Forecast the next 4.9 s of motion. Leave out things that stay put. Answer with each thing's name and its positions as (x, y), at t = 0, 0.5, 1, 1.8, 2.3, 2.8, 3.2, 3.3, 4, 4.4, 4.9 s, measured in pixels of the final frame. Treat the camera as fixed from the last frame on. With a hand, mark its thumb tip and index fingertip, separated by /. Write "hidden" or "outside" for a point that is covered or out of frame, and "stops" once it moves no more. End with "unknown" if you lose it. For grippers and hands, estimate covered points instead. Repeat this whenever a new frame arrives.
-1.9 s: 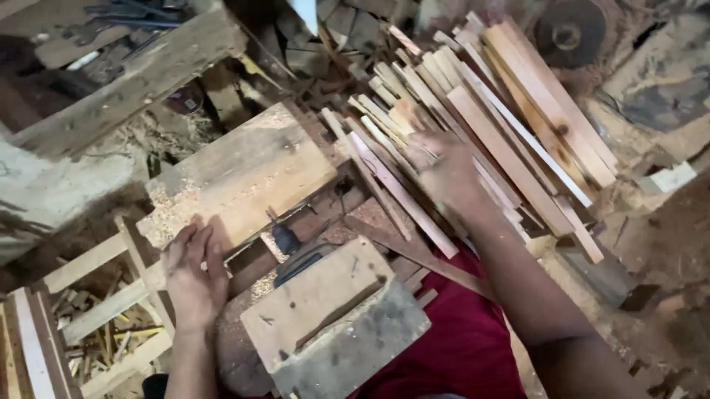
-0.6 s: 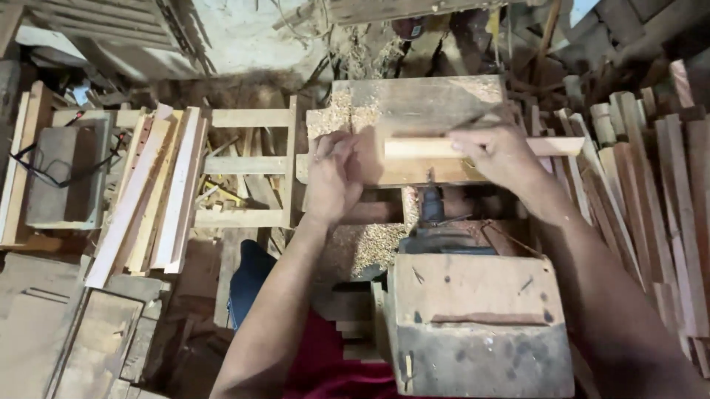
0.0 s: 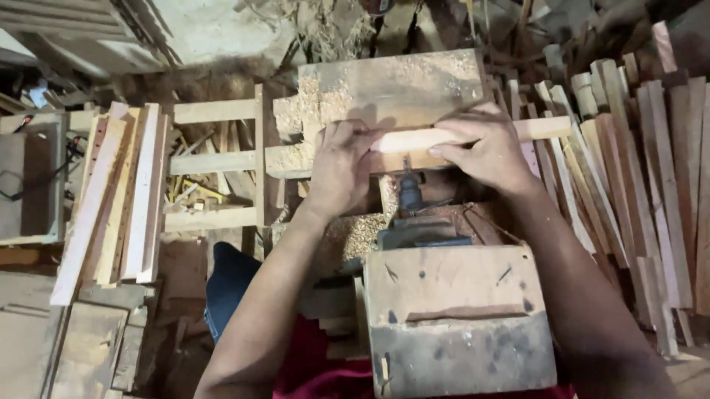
pale wooden strip: (470, 134) (489, 137) (490, 137) (491, 141) (492, 151) (493, 153) (490, 147) (483, 137) (454, 141) (455, 142) (459, 147)
left hand: (373, 158)/(380, 140) (389, 160)/(391, 140) (390, 161)/(393, 144) (389, 158)/(394, 143) (391, 170)/(395, 156) (393, 169)/(397, 156) (389, 165)/(394, 153) (382, 155)/(389, 140) (364, 159)/(362, 143) (366, 161)/(365, 146) (368, 167)/(366, 155)
right hand: (434, 153)/(436, 125) (440, 154)/(447, 130) (442, 157)/(449, 132) (442, 158)/(449, 133) (442, 170)/(450, 145) (442, 172)/(449, 148) (441, 162)/(447, 139) (432, 151)/(439, 126) (447, 154)/(459, 129) (453, 154)/(462, 131) (451, 158)/(462, 135)

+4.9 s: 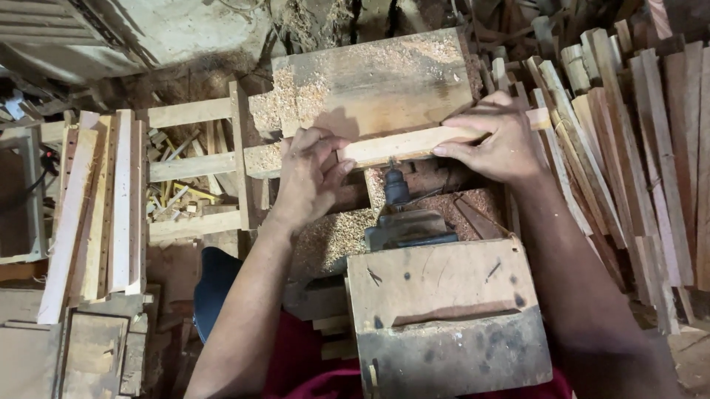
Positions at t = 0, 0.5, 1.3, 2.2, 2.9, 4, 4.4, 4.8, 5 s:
pale wooden strip: (443, 136) (441, 140) (444, 143) (444, 134) (460, 130) (460, 129) (462, 145) stops
left hand: (350, 165)/(347, 152) (351, 168)/(345, 152) (345, 173)/(344, 156) (346, 159)/(344, 143) (363, 160)/(359, 142) (365, 156)/(362, 138) (366, 172)/(363, 155) (368, 175)/(365, 158) (368, 172)/(365, 160)
right hand: (436, 149)/(446, 123) (434, 154)/(444, 130) (437, 157)/(448, 133) (435, 145)/(440, 125) (441, 146)/(452, 124) (446, 144)/(456, 125) (443, 158)/(457, 133) stops

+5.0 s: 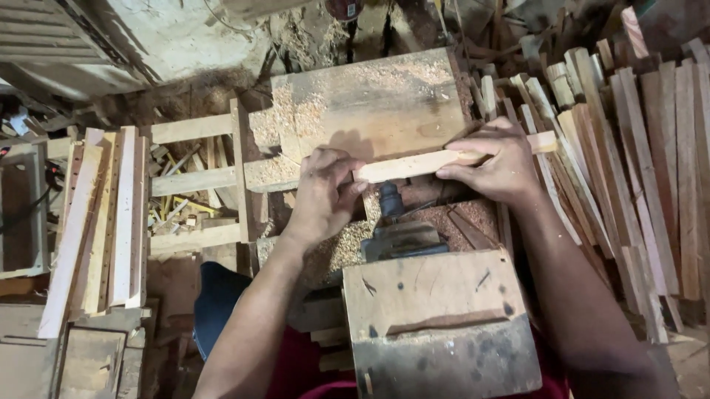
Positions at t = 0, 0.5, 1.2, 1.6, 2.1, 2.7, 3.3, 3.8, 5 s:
pale wooden strip: (456, 158) (411, 145) (408, 151) (409, 155) (410, 155) (408, 162) (408, 164) (421, 144) (422, 156)
left hand: (365, 184)/(362, 172) (338, 170)/(333, 150) (334, 175)/(324, 158) (333, 178)/(323, 162) (330, 182)/(323, 165) (334, 188)/(324, 170) (332, 191)/(326, 175) (350, 170)/(343, 151) (351, 184)/(343, 166)
right hand: (436, 171)/(448, 145) (428, 154)/(437, 131) (426, 157)/(434, 136) (424, 160)/(433, 141) (429, 161)/(436, 144) (431, 167)/(439, 148) (430, 170)/(439, 150) (446, 151)/(452, 134) (449, 163)/(458, 143)

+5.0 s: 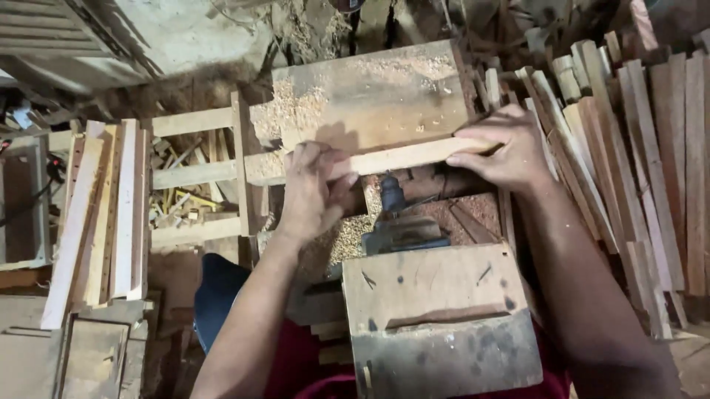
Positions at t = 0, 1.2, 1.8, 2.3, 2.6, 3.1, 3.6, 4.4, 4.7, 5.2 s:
pale wooden strip: (425, 153) (429, 156) (368, 145) (367, 151) (365, 156) (367, 161) (368, 162) (367, 167) (378, 145) (383, 145)
left hand: (353, 180)/(345, 162) (353, 183)/(346, 164) (346, 160)/(337, 140) (346, 167)/(337, 150) (347, 172)/(336, 155) (348, 176)/(339, 159) (348, 179)/(337, 161) (349, 185)/(338, 167) (351, 164)/(345, 143) (356, 163)/(349, 146)
right hand: (453, 160)/(462, 139) (452, 164)/(461, 141) (415, 150)/(423, 125) (417, 155)/(424, 130) (421, 159)/(428, 134) (420, 163)/(430, 141) (420, 165)/(428, 144) (420, 171)/(427, 147) (428, 149)/(435, 126) (438, 148)/(443, 124)

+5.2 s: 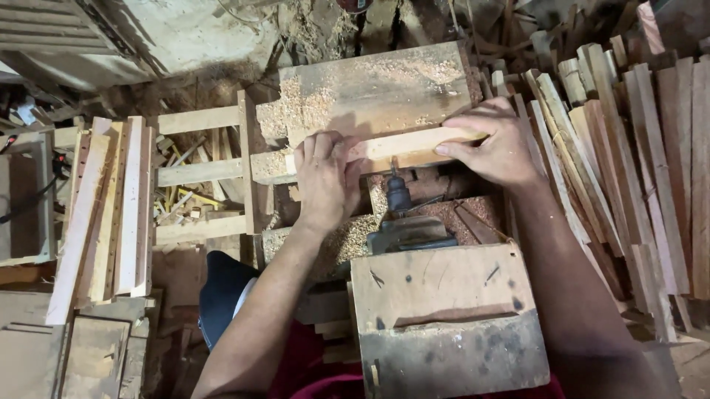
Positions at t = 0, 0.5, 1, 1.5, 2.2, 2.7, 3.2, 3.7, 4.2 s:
pale wooden strip: (388, 145) (387, 150) (389, 156) (389, 160) (390, 163) (381, 138) (337, 152) stops
left hand: (361, 163)/(355, 145) (365, 167)/(358, 149) (364, 172)/(358, 154) (363, 174)/(358, 156) (358, 178)/(356, 160) (363, 160)/(363, 135) (361, 162)/(357, 141) (361, 166)/(355, 148) (365, 165)/(357, 147)
right hand: (443, 149)/(449, 124) (442, 153)/(450, 131) (441, 158)/(450, 136) (440, 162)/(451, 139) (441, 166)/(451, 142) (428, 149)/(444, 125) (414, 153)/(416, 132) (413, 155)/(414, 135) (415, 155)/(411, 137)

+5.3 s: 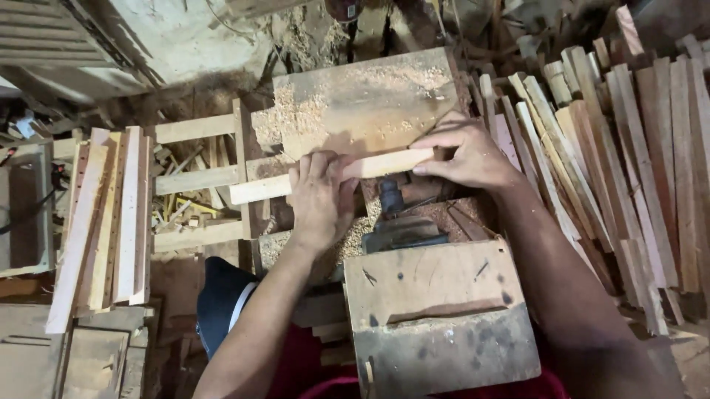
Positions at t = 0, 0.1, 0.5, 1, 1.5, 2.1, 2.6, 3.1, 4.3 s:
pale wooden strip: (332, 175) (332, 177) (332, 179) (345, 157) (346, 162) (347, 167) stops
left hand: (354, 182)/(350, 165) (355, 183)/(351, 165) (354, 187)/(350, 169) (353, 170)/(350, 148) (351, 170)/(347, 153) (354, 174)/(350, 158) stops
right hand: (419, 171)/(415, 149) (419, 173)/(414, 151) (418, 175)/(415, 151) (426, 154)/(426, 128) (430, 156)/(429, 132) (428, 162)/(430, 138) (430, 162)/(431, 139) (429, 162)/(430, 139) (434, 172)/(444, 143)

